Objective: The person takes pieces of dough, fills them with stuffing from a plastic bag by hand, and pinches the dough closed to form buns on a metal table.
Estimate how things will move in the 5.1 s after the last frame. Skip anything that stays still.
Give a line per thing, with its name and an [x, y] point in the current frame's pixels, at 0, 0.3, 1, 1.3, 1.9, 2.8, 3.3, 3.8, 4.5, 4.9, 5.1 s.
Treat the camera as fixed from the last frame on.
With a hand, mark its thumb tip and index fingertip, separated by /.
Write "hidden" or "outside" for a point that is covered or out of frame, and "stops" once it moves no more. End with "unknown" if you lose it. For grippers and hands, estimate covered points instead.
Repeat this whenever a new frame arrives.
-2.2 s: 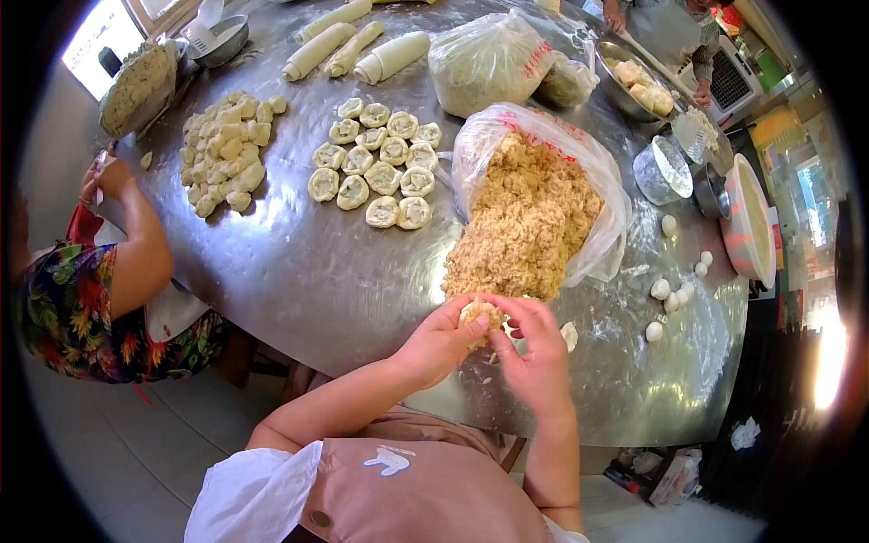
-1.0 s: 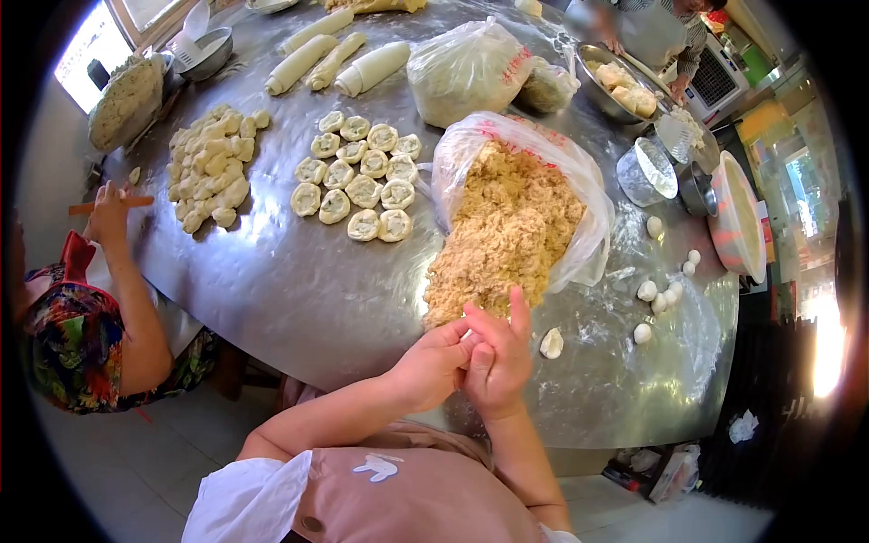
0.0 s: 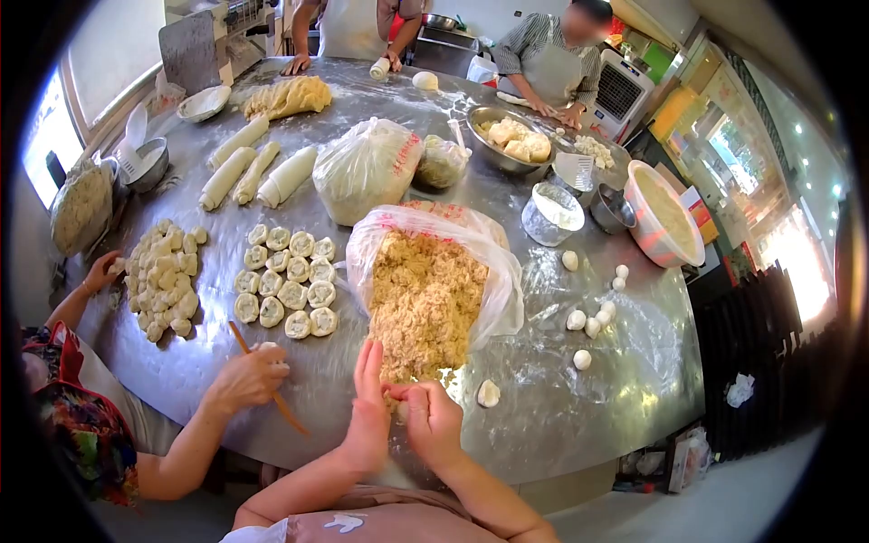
filled dough bun: hidden hidden [370, 397] [385, 412] [384, 413] [387, 413] [396, 407] [412, 402] [600, 314] [573, 248] [573, 248]
filled dough bun: hidden [314, 354] [314, 354] [314, 354] [314, 354] [314, 354] [314, 354] [314, 354] [316, 354] [328, 363] [323, 373]
left hand: [358, 395]/[379, 347] [392, 390]/[423, 381] [334, 367]/[381, 371] [349, 371]/[400, 372] [372, 388]/[402, 397] [383, 398]/[405, 408] [367, 374]/[403, 392] [356, 371]/[401, 374] [315, 359]/[297, 344] [335, 365]/[322, 349] [328, 371]/[329, 354]
right hand: [408, 392]/[404, 388] [415, 375]/[424, 340] [381, 400]/[381, 381] [395, 398]/[387, 390] [397, 408]/[382, 391] [402, 419]/[379, 401] [394, 411]/[386, 391] [420, 391]/[387, 395] [607, 340]/[590, 329] [423, 405]/[438, 377] [394, 404]/[398, 385]

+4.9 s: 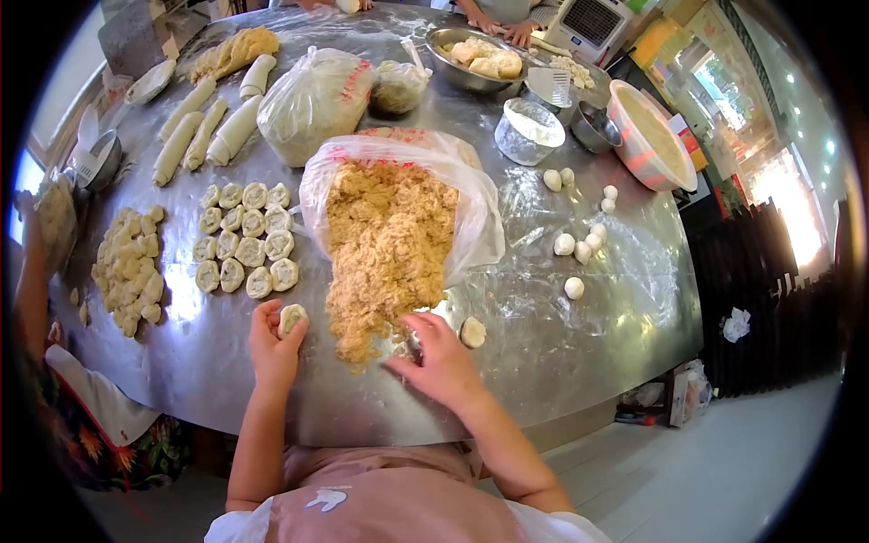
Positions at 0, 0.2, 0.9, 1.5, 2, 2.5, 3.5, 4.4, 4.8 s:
filled dough bun: [292, 320] [287, 333] [331, 355] [363, 349] [370, 357] [368, 362] hidden hidden [339, 353]
left hand: [299, 321]/[284, 306] [290, 329]/[291, 310] [330, 346]/[341, 332] [360, 348]/[371, 328] [356, 349]/[377, 333] [361, 343]/[380, 317] [373, 367]/[368, 313] [333, 320]/[360, 343] [326, 337]/[351, 323]
right hand: [397, 355]/[410, 321] [366, 356]/[369, 335] [391, 348]/[394, 338] [371, 356]/[371, 346] [343, 400]/[364, 326] [371, 344]/[363, 337] [379, 336]/[359, 347] [343, 368]/[367, 297] [352, 352]/[341, 347]

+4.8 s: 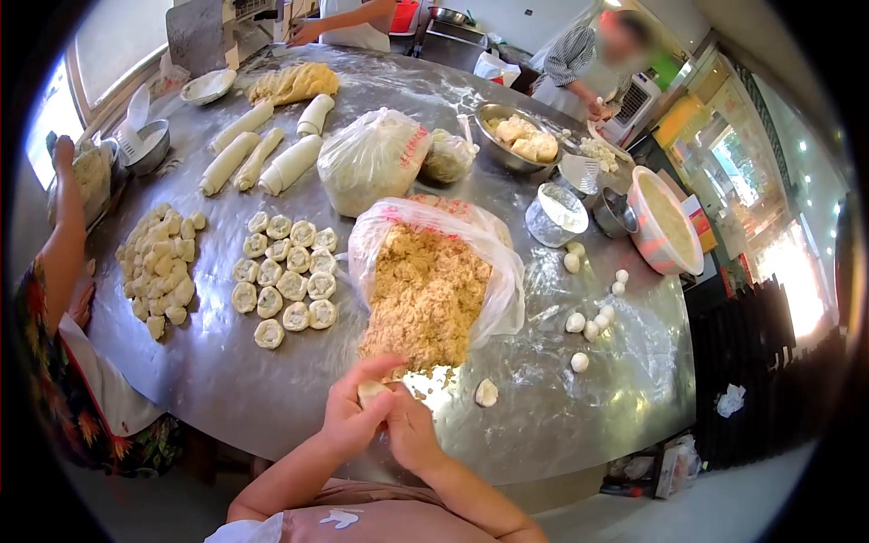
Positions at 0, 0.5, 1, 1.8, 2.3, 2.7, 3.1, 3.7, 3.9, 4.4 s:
filled dough bun: [372, 394] [365, 402] [375, 401] [536, 341] [595, 310] [599, 285] stops
filled dough bun: [269, 334] [269, 334] [269, 334] [269, 334] [275, 332] [291, 356] [332, 377] [386, 395] [381, 387] [381, 389]
left hand: [379, 378]/[400, 370] [386, 395]/[406, 390] [393, 391]/[411, 401] [390, 384]/[411, 385] [278, 338]/[256, 324] [290, 348]/[282, 333] [328, 365]/[340, 356] [385, 376]/[401, 368] [393, 381]/[404, 373] [396, 388]/[400, 374]
right hand: [393, 395]/[379, 389] [398, 410]/[380, 391] [403, 414]/[392, 387] [400, 401]/[386, 392] [606, 336]/[589, 325] [386, 410]/[396, 379] [424, 385]/[430, 368] [404, 395]/[405, 377] stops

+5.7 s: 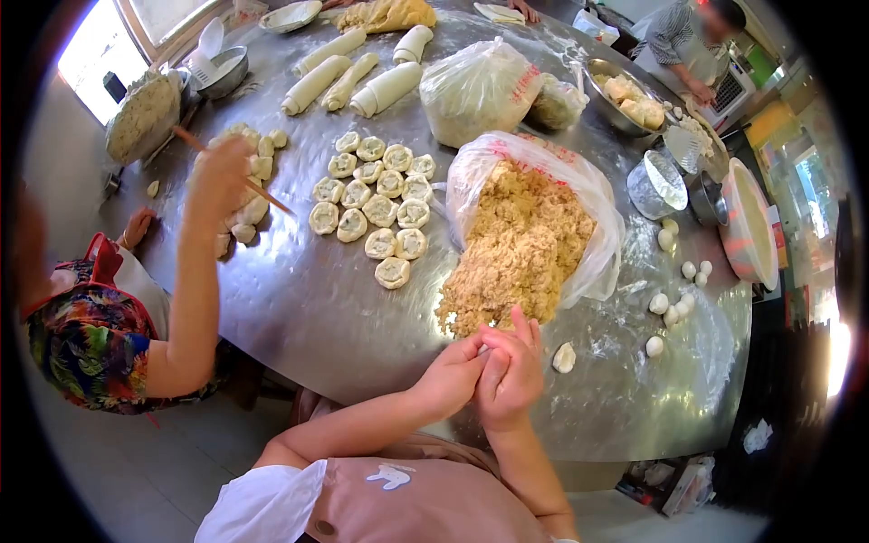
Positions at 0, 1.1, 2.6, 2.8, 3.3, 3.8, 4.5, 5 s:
filled dough bun: hidden hidden [468, 351] [467, 359] [449, 357] [668, 305] [679, 287] [679, 287]
filled dough bun: [392, 273] [392, 273] [392, 273] [392, 273] [392, 273] [396, 272] [412, 302] [452, 334]
left hand: [497, 351]/[511, 334] [507, 369]/[513, 333] [468, 337]/[496, 323] [482, 355]/[500, 316] [477, 345]/[495, 329] [397, 280]/[372, 256] [423, 297]/[420, 289] [455, 319]/[470, 318]
right hand: [499, 345]/[493, 336] [541, 331]/[540, 291] [490, 364]/[468, 333] [511, 356]/[459, 355] [486, 368]/[458, 356] [686, 335]/[666, 311] [487, 350]/[500, 330] [508, 343]/[514, 329]

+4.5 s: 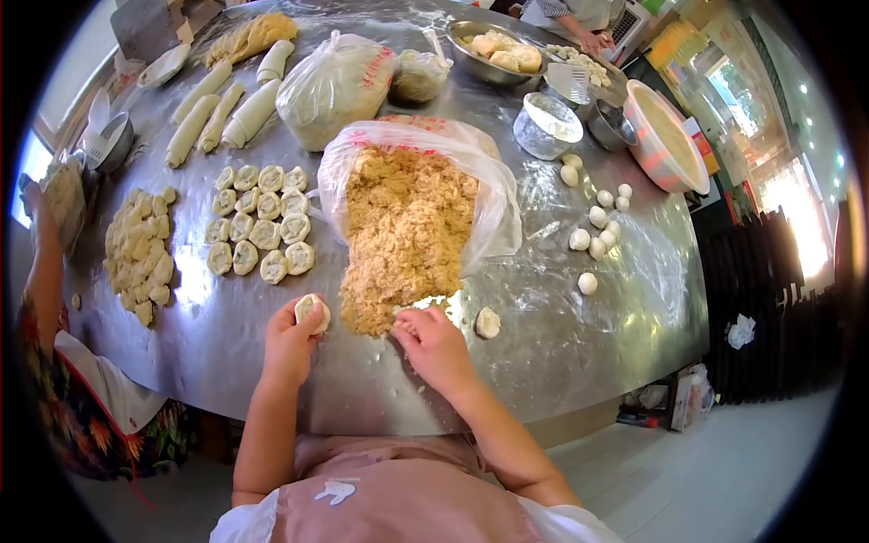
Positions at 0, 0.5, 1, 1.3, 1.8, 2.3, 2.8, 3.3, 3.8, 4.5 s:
filled dough bun: [311, 314] [345, 334] [357, 333] [371, 329] [371, 334] [366, 328] [379, 354] [391, 347] [404, 340] [400, 327]
left hand: [317, 306]/[317, 299] [341, 320]/[358, 313] [362, 325]/[368, 312] [373, 325]/[381, 310] [366, 326]/[378, 310] [370, 326]/[381, 308] [380, 345]/[399, 335] [397, 350]/[416, 326] [383, 347]/[394, 312] [384, 339]/[400, 306]
right hand: [396, 339]/[402, 316] [410, 327]/[412, 311] [401, 333]/[400, 313] [386, 343]/[381, 323] [406, 329]/[407, 302] [380, 342]/[377, 317] [354, 385]/[371, 324] [389, 352]/[381, 336] [446, 314]/[412, 274] [391, 318]/[396, 273]

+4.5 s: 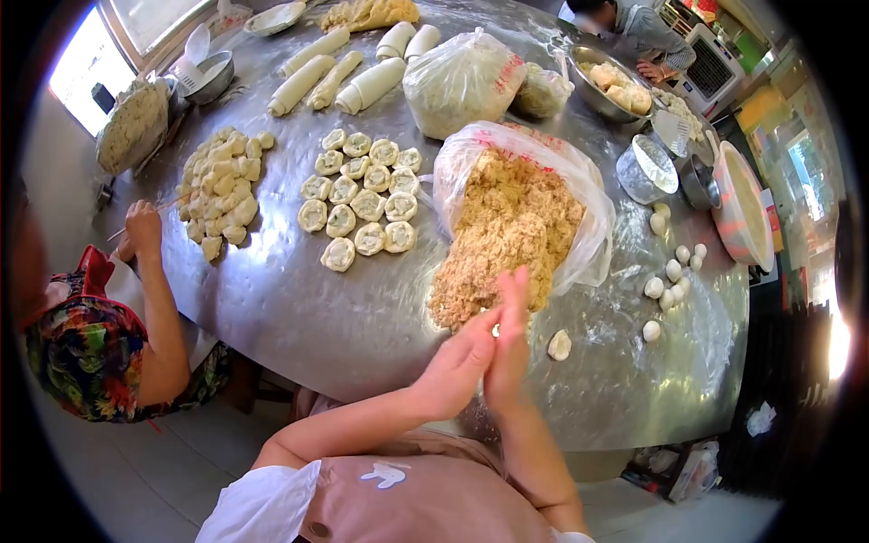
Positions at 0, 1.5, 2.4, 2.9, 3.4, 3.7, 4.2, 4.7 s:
filled dough bun: [496, 330] [445, 341] [459, 355] [634, 288] [653, 237] stops
filled dough bun: [338, 254] [338, 254] [338, 254] [338, 254] [361, 275] [376, 289] [423, 314] [457, 321]
left hand: [491, 338]/[503, 309] [466, 340]/[491, 321] [462, 328]/[491, 317] [346, 265]/[319, 247] [360, 268]/[358, 263] [373, 282]/[389, 271] [431, 308]/[441, 299] [470, 327]/[471, 307]
right hand: [500, 319]/[510, 278] [478, 354]/[450, 334] [484, 358]/[464, 333] [669, 322]/[637, 295] [462, 335]/[477, 308] [491, 343]/[500, 320] [490, 330]/[500, 313] [465, 340]/[473, 322]

